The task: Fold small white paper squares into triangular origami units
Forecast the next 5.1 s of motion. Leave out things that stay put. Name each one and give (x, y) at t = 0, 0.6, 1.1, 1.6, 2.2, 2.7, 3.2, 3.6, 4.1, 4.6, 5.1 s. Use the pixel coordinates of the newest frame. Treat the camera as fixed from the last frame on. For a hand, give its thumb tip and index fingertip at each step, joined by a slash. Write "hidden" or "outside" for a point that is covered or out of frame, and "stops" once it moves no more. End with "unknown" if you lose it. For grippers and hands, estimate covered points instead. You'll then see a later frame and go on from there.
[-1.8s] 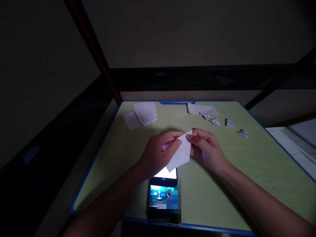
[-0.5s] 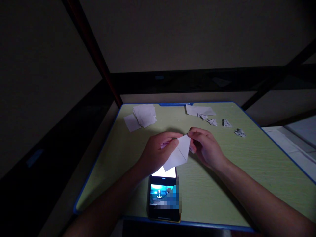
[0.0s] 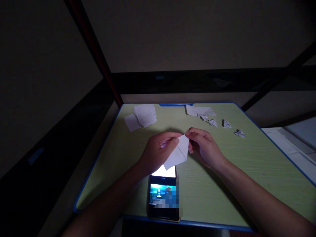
white paper sheet: (178, 153) (178, 150) (178, 145) (176, 144) (175, 143) (176, 142) (178, 146) (179, 151) (181, 157) (183, 162) (181, 163)
left hand: (178, 141)/(183, 137) (178, 141)/(181, 136) (176, 140)/(179, 133) (174, 138)/(177, 131) (173, 137)/(177, 129) (174, 138)/(176, 132) (173, 137)/(177, 134) (177, 139)/(177, 146) (180, 143)/(178, 153) (183, 149)/(179, 157) (182, 149)/(178, 157)
right hand: (185, 133)/(188, 143) (187, 132)/(191, 143) (183, 134)/(189, 146) (181, 137)/(185, 147) (181, 136)/(186, 147) (182, 136)/(187, 147) (183, 134)/(189, 147) (182, 136)/(188, 150) (185, 137)/(190, 148) (185, 140)/(193, 150) (187, 139)/(190, 146)

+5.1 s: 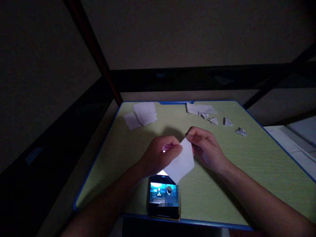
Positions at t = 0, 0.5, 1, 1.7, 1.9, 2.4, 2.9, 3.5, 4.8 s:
right hand: (187, 137)/(190, 145) (188, 137)/(193, 147) (187, 138)/(191, 146) (187, 136)/(191, 145) (187, 137)/(190, 144) (187, 136)/(189, 143) (192, 132)/(194, 139) (187, 132)/(188, 137) (187, 133)/(189, 139)

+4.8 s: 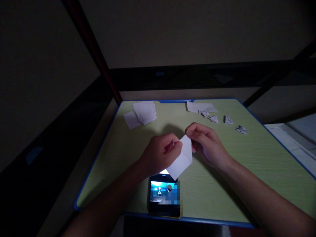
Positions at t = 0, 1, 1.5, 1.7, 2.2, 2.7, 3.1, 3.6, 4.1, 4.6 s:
white paper sheet: (181, 159) (178, 155) (176, 154) (176, 151) (175, 145) (173, 139) (173, 138) (178, 138) (179, 138) (176, 139)
left hand: (180, 144)/(175, 153) (178, 141)/(174, 150) (176, 140)/(172, 148) (176, 138)/(173, 146) (174, 134)/(172, 142) (170, 129)/(169, 138) (169, 130)/(168, 137) (176, 136)/(178, 138) (175, 137)/(177, 139) (174, 135)/(179, 132)
right hand: (187, 132)/(189, 137) (186, 132)/(189, 140) (183, 132)/(187, 142) (183, 132)/(185, 142) (181, 133)/(184, 144) (180, 135)/(184, 145) (182, 134)/(184, 143) (180, 137)/(181, 124) (187, 131)/(185, 132) (184, 131)/(186, 136)

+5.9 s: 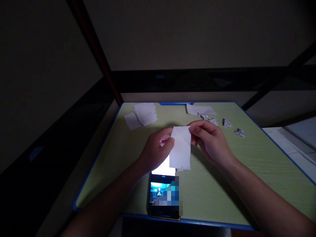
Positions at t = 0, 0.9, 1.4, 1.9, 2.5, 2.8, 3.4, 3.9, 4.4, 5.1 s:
white paper sheet: (180, 148) (182, 152) (181, 154) (178, 157) (174, 154) (174, 154) (178, 152) (176, 149) (177, 151) (178, 153)
left hand: (175, 140)/(182, 134) (174, 128)/(179, 137) (180, 132)/(186, 140) (184, 140)/(184, 145) (186, 145)/(182, 143) (187, 147)/(181, 144) (182, 141)/(185, 147) (183, 143)/(183, 144) (182, 143)/(184, 146) (184, 145)/(184, 151)
right hand: (189, 128)/(189, 128) (186, 132)/(185, 132) (185, 133)/(183, 133) (186, 132)/(184, 131) (185, 131)/(183, 136) (183, 134)/(181, 136) (186, 132)/(184, 133) (182, 133)/(180, 132) (182, 134)/(179, 131) (183, 133)/(181, 136)

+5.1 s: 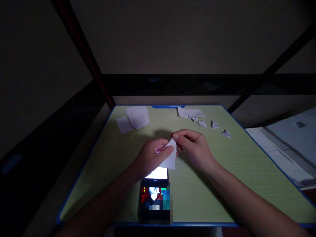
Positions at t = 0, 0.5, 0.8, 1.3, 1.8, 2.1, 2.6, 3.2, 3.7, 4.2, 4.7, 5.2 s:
white paper sheet: (169, 157) (169, 158) (170, 159) (169, 163) (165, 155) (165, 154) (166, 153) (166, 154) (165, 152) (167, 146) (169, 143) (169, 143)
left hand: (175, 148)/(174, 154) (175, 149)/(175, 157) (175, 150)/(176, 156) (176, 151)/(177, 157) (169, 144)/(166, 151) (168, 143)/(165, 150) (169, 144)/(166, 150) (169, 144)/(167, 150) (168, 144)/(167, 136) (165, 140)/(164, 145) (163, 140)/(161, 145) (161, 138)/(161, 146)
right hand: (173, 137)/(172, 139) (175, 137)/(174, 141) (175, 137)/(175, 141) (176, 136)/(177, 140) (171, 140)/(170, 142) (175, 136)/(174, 142) (172, 140)/(171, 143) (170, 141)/(171, 142) (169, 141)/(170, 146) (172, 136)/(174, 142) (176, 132)/(177, 138) (175, 132)/(177, 138)

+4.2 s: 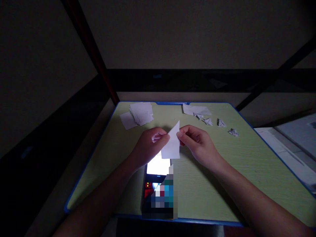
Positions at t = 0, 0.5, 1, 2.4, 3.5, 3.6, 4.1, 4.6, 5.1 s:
white paper sheet: (172, 143) (174, 139) (173, 140) (172, 135) (173, 138) (173, 138) (177, 139) (174, 138) (175, 144)
left hand: (170, 137)/(168, 141) (167, 136)/(166, 142) (166, 134)/(165, 142) (164, 130)/(162, 139) (164, 131)/(163, 140) (165, 132)/(165, 139) (171, 137)/(169, 138) (164, 131)/(163, 140) (169, 131)/(172, 138)
right hand: (177, 132)/(179, 138) (181, 128)/(182, 135) (180, 128)/(182, 135) (179, 132)/(181, 145) (179, 131)/(181, 144) (181, 130)/(182, 143) (179, 133)/(178, 137) stops

